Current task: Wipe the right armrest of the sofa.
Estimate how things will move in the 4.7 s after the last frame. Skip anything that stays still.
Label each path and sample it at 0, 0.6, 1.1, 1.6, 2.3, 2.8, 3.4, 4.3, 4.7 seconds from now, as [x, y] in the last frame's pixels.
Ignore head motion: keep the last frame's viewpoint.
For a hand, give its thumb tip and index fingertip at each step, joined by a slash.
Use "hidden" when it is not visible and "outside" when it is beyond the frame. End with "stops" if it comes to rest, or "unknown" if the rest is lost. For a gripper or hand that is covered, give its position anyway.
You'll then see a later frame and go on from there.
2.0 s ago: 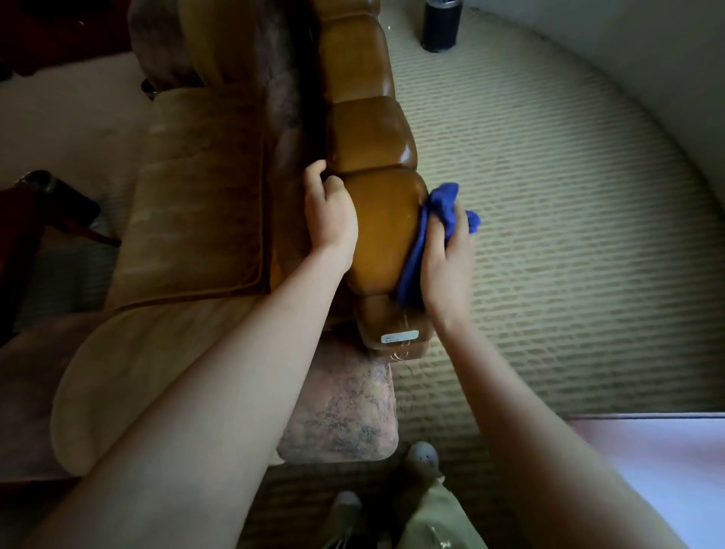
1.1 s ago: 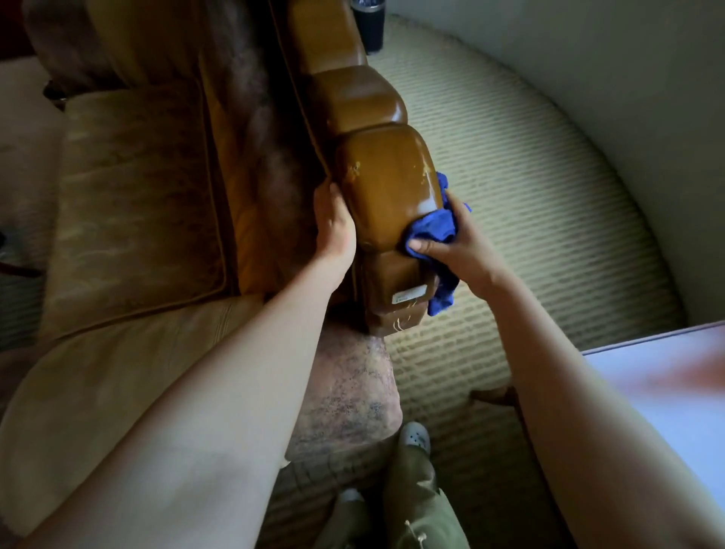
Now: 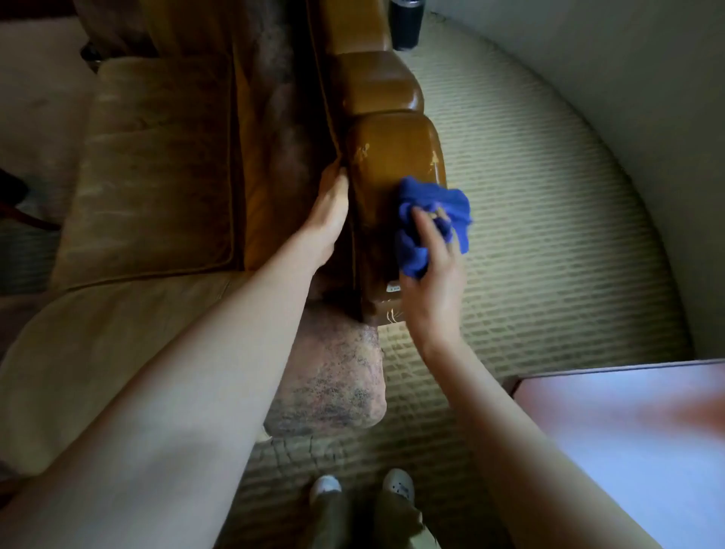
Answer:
blue cleaning cloth: [431, 215] [414, 278] [401, 273] [386, 186] [409, 216] [423, 265] [399, 273] [367, 291] [369, 300]
left hand: [341, 169]/[345, 161] [279, 217]/[313, 223] [310, 225]/[327, 222] [335, 214]/[346, 205] [347, 247]/[353, 237] [354, 249]/[344, 224] [376, 290]/[349, 258] [328, 308]/[337, 293] [330, 312]/[342, 302]
right hand: [398, 245]/[406, 211] [380, 312]/[391, 307] [383, 318]/[378, 296] [376, 160]/[396, 120] [447, 201]/[424, 207] [443, 272]/[434, 268] [397, 283]/[413, 250] [350, 308]/[357, 308] [355, 315]/[359, 318]

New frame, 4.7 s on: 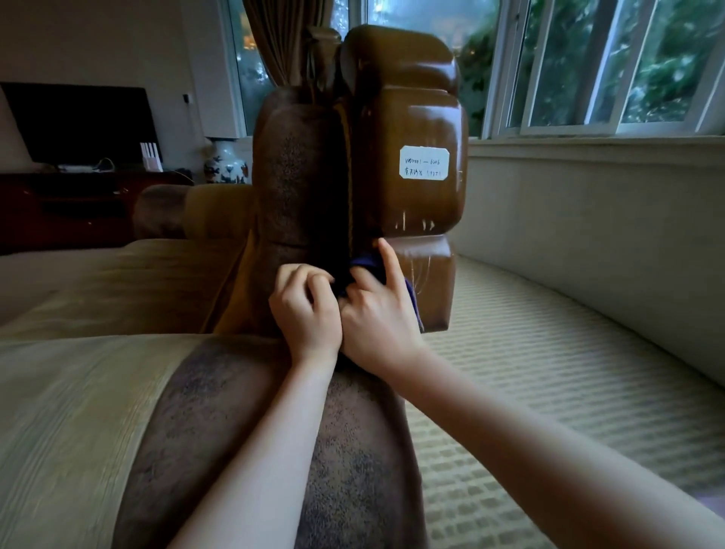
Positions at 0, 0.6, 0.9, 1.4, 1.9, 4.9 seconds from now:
blue cleaning cloth: [374, 272] [383, 269] [421, 271] [428, 260] [425, 305] [334, 282]
left hand: [314, 276]/[332, 282] [348, 270]/[343, 231] [383, 274]/[369, 247] [354, 278]/[359, 257] [302, 276]/[300, 254] [266, 287]/[276, 277]
right hand: [353, 300]/[360, 319] [387, 212]/[389, 216] [424, 253]/[428, 234] [441, 276]/[442, 245] [353, 303]/[356, 308] [343, 270]/[346, 272]

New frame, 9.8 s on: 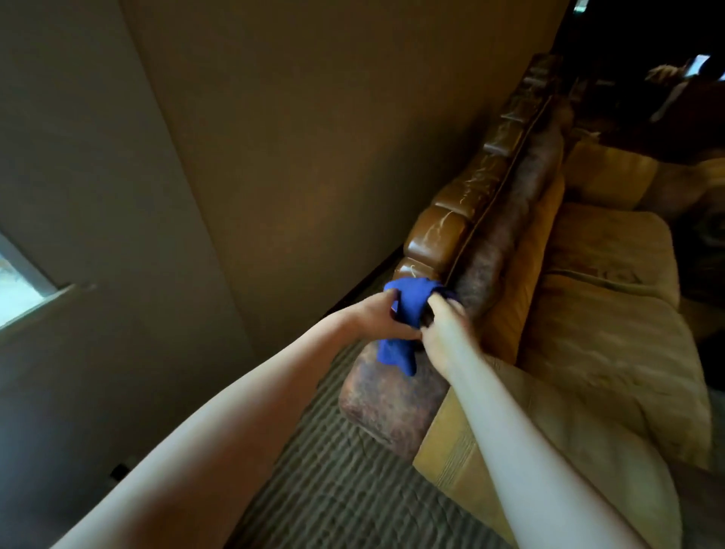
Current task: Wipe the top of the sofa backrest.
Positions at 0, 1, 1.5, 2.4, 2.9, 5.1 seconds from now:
blue cleaning cloth: [408, 311] [452, 246] [461, 243] [448, 251] [442, 243] [415, 351]
left hand: [422, 336]/[402, 314] [411, 213]/[415, 218] [448, 184]/[456, 191] [458, 201]/[470, 213] [454, 200]/[467, 209] [432, 309]/[443, 316]
right hand: [429, 301]/[415, 297] [444, 233]/[451, 238] [455, 233]/[450, 236] [469, 233]/[463, 241] [437, 225]/[440, 237] [428, 344]/[426, 340]

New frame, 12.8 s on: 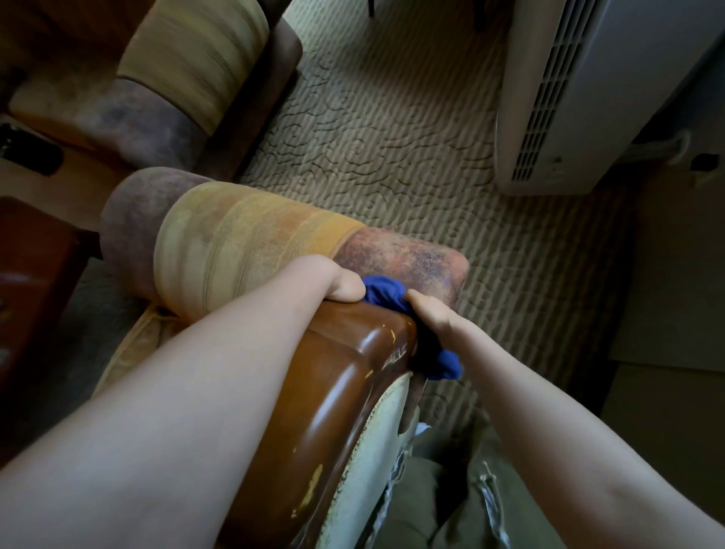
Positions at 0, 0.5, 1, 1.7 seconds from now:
blue cleaning cloth: [408, 311] [427, 344] [416, 357] [400, 281]
right hand: [404, 295]/[394, 309] [407, 342]/[407, 336] [411, 338]/[416, 370] [397, 284]/[398, 304]

